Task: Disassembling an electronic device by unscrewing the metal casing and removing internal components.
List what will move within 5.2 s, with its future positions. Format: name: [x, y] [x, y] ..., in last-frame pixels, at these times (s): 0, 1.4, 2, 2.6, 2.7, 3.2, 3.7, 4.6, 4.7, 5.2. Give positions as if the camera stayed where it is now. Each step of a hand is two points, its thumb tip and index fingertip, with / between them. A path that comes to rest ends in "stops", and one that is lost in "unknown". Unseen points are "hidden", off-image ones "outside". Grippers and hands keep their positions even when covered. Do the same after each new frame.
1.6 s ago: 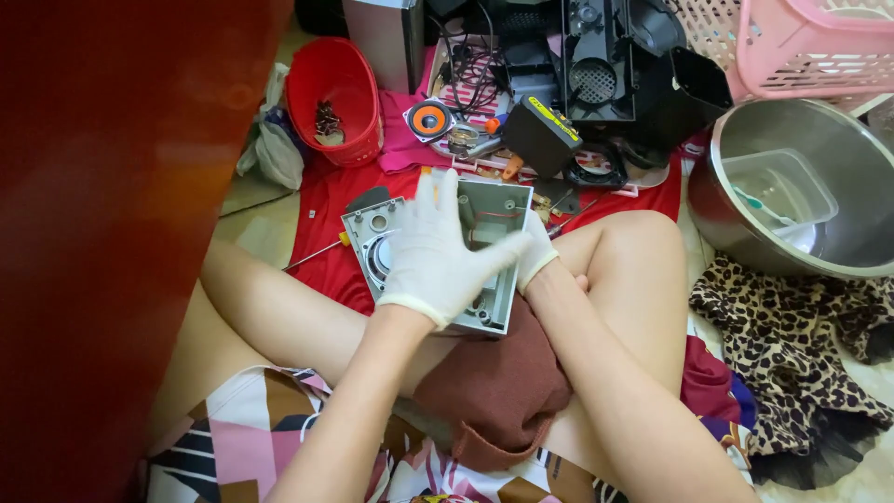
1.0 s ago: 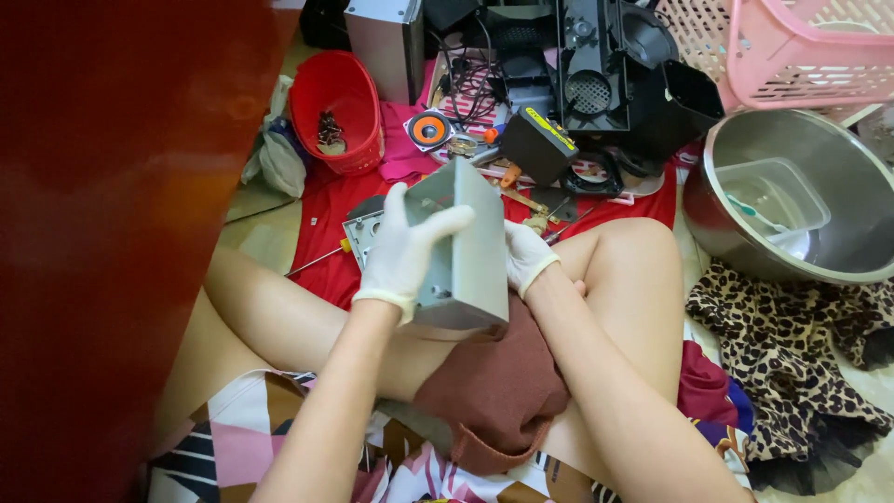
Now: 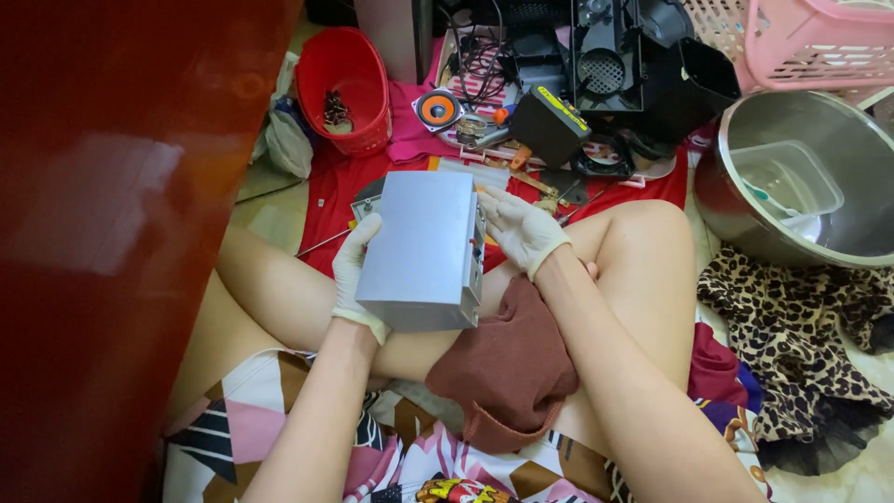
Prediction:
gray speaker housing box: [422, 249] [461, 224] [490, 254] [467, 247] [441, 240] [384, 242] [387, 243] [501, 214] stops
gray speaker front panel with driver: [366, 210] [366, 210] [366, 210] [366, 210] [366, 210] [366, 210] [366, 210] [366, 210] [366, 210] [417, 223]
left hand: [375, 214]/[390, 212] [500, 217]/[417, 137] [519, 266]/[458, 156] [498, 251]/[431, 160] [451, 231]/[397, 164] [335, 230]/[341, 200] [338, 229]/[346, 201] [495, 157]/[419, 147] [443, 159]/[409, 144] [433, 239]/[405, 211]
right hand: [496, 199]/[486, 182] [503, 203]/[495, 203] [510, 220]/[491, 211] [495, 223]/[480, 217] [485, 221]/[472, 220] [410, 88]/[400, 85] [394, 64]/[382, 72] [531, 183]/[512, 189] [545, 184]/[522, 191] [553, 183]/[531, 196]

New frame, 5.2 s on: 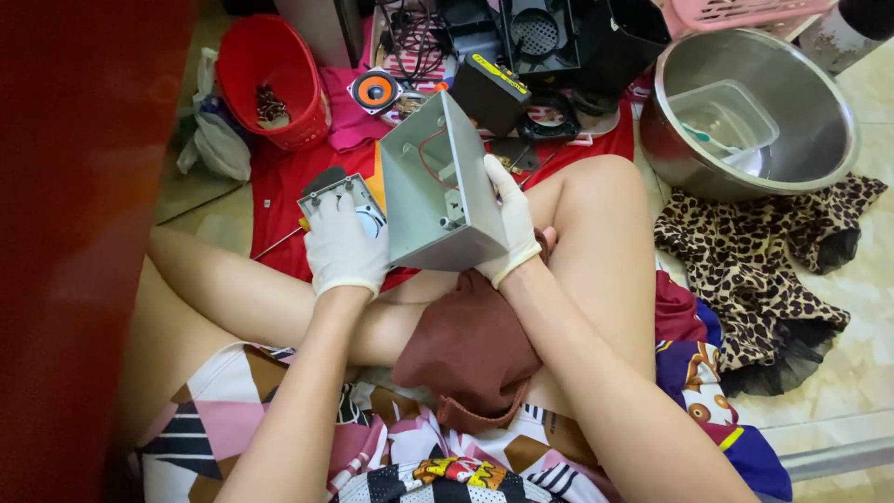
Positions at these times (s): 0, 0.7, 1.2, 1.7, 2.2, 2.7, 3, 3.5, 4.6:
left hand: [383, 228]/[351, 202] [387, 236]/[370, 204] [385, 244]/[356, 213] [385, 242]/[357, 214] [383, 242]/[356, 212] [384, 240]/[357, 214] [383, 240]/[357, 216] [380, 256]/[360, 212] [381, 232]/[344, 203]

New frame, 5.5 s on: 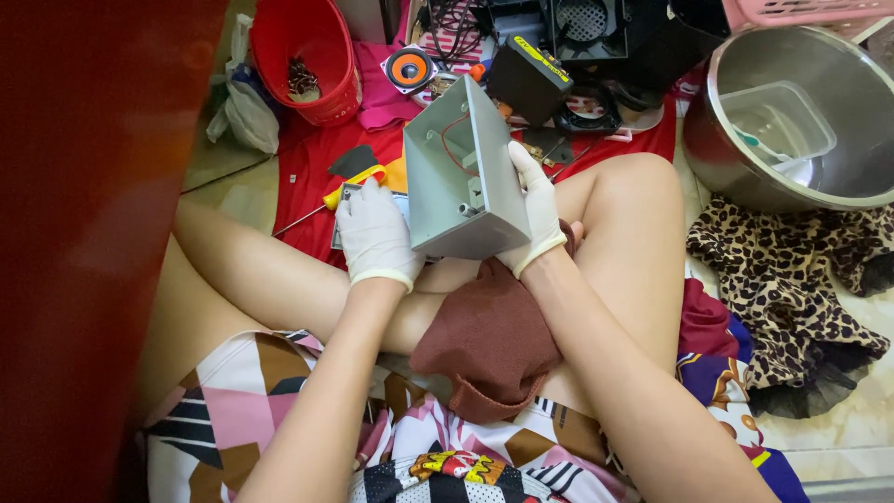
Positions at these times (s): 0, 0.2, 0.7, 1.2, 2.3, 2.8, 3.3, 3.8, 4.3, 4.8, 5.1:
gray speaker housing box: [464, 172] [463, 175] [467, 177] [467, 178] [454, 182] [414, 173] [394, 164] [422, 139] [435, 133] [434, 129] [432, 125]
gray speaker front panel with driver: [384, 217] [361, 222] [373, 229] [389, 226] stops
left hand: [395, 219]/[386, 187] [444, 262]/[406, 175] [440, 302]/[405, 201] [466, 261]/[414, 157] [435, 231]/[432, 221] [410, 220]/[397, 210] [395, 233]/[396, 207] [412, 234]/[329, 142] [402, 222]/[332, 156] [399, 222]/[338, 161] [395, 220]/[338, 164]
right hand: [512, 137]/[492, 155] [512, 139]/[492, 156] [518, 151]/[503, 167] [513, 145]/[510, 175] [497, 151]/[467, 165] [517, 144]/[521, 114] [408, 246]/[404, 135] [441, 218]/[451, 188] [464, 197]/[466, 164] [462, 188]/[466, 158] [466, 186]/[469, 159]

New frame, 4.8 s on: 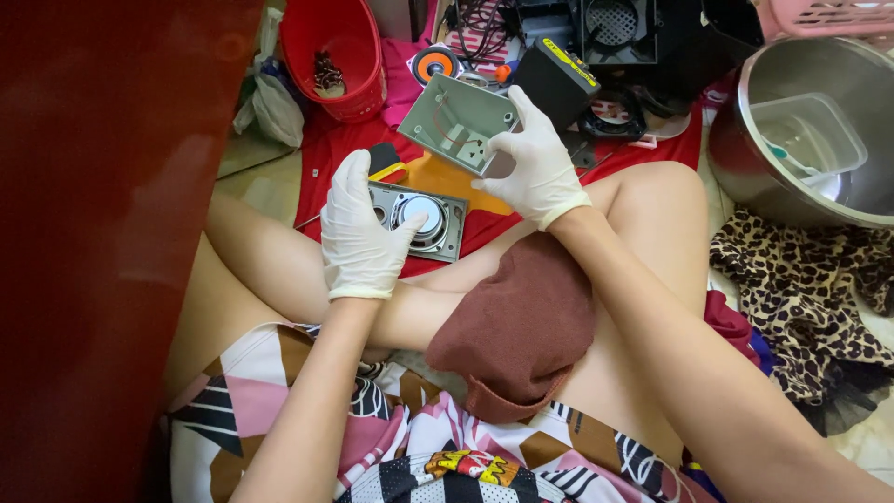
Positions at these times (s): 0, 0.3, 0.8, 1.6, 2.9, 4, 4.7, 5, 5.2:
gray speaker housing box: [458, 126] [456, 122] [457, 126] [466, 136] [457, 133] [457, 133] [474, 141] [476, 148] [463, 149]
gray speaker front panel with driver: [411, 222] [411, 222] [411, 222] [422, 226] [422, 229] [430, 227] [447, 231] stops
yellow and red screwdriver: [384, 172] [384, 172] [384, 172] [384, 172] [384, 172] [469, 151] [627, 115] [639, 116] [646, 117]
left hand: [420, 218]/[363, 155] [416, 216]/[363, 158] [412, 206]/[372, 162] [421, 248]/[424, 191] [408, 246]/[408, 219] [435, 241]/[418, 213] [446, 186]/[452, 173] [458, 184]/[456, 185] [458, 185]/[453, 183]
right hand: [483, 186]/[489, 156] [488, 184]/[492, 157] [477, 181]/[493, 154] [492, 200]/[501, 164] [400, 158]/[390, 153] [517, 144]/[515, 132] [664, 141]/[625, 149] [670, 145]/[630, 152] [676, 146]/[635, 151]

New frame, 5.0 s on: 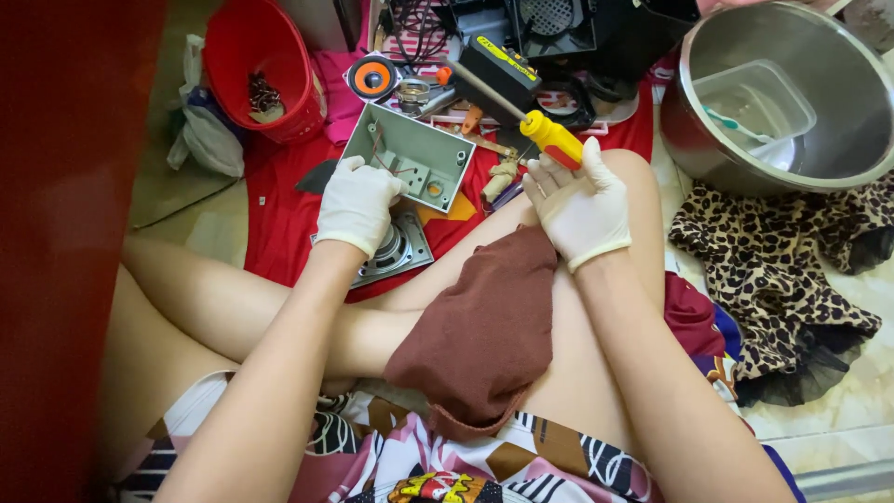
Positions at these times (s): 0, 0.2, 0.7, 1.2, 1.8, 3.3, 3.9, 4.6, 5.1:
gray speaker front panel with driver: [390, 249] [390, 249] [390, 249] [390, 249] [362, 246] [353, 248] stops
yellow and red screwdriver: [532, 123] [537, 123] [529, 127] [504, 150] [458, 201] [447, 214] [408, 220] [400, 218] [384, 211]
left hand: [400, 195]/[398, 196] [400, 196]/[394, 194] [414, 187]/[412, 185] [360, 215]/[360, 174] [382, 248]/[376, 208] [374, 249]/[371, 207] stops
right hand: [597, 137]/[561, 147] [603, 138]/[567, 146] [601, 139]/[565, 147] [589, 125]/[554, 140] [463, 169]/[498, 148] [447, 181]/[486, 156] [392, 219]/[401, 181] [384, 198]/[412, 182] [384, 226]/[359, 195]

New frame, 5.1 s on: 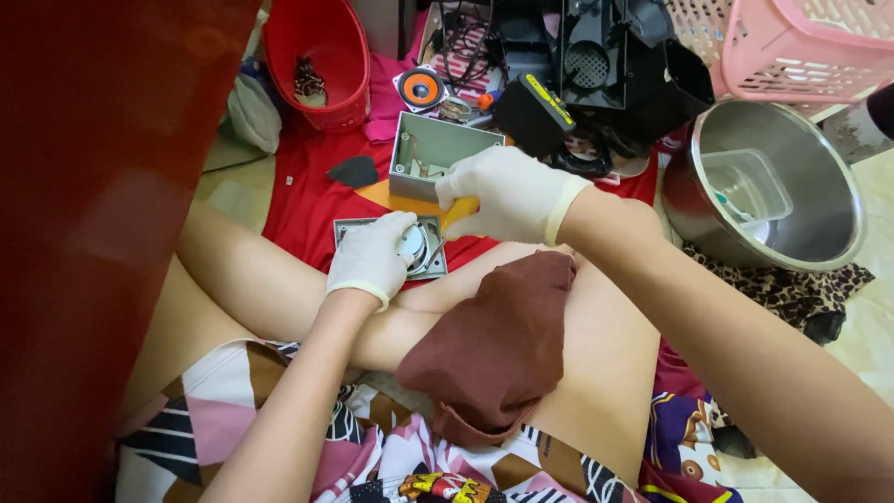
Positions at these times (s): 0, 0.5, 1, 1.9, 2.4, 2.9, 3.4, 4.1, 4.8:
gray speaker front panel with driver: [398, 249] [400, 247] [396, 247] [398, 248] [396, 249] [396, 250] [375, 250] stops
yellow and red screwdriver: [453, 217] [455, 215] [463, 215] [469, 217] [469, 223] [466, 220] [464, 216] [463, 212] [454, 208]
left hand: [411, 254]/[414, 216] [409, 251]/[413, 213] [410, 254]/[414, 215] [409, 255]/[413, 216] [410, 255]/[414, 215] [409, 259]/[416, 220] [496, 247]/[477, 200] [477, 224]/[471, 220] [463, 226]/[459, 228]
right hand: [453, 230]/[432, 197] [449, 235]/[432, 201] [459, 202]/[471, 191] [460, 231]/[458, 200] [461, 196]/[493, 194] [466, 232]/[452, 206] [456, 220]/[446, 190] [446, 208]/[456, 178] [428, 185]/[476, 189]

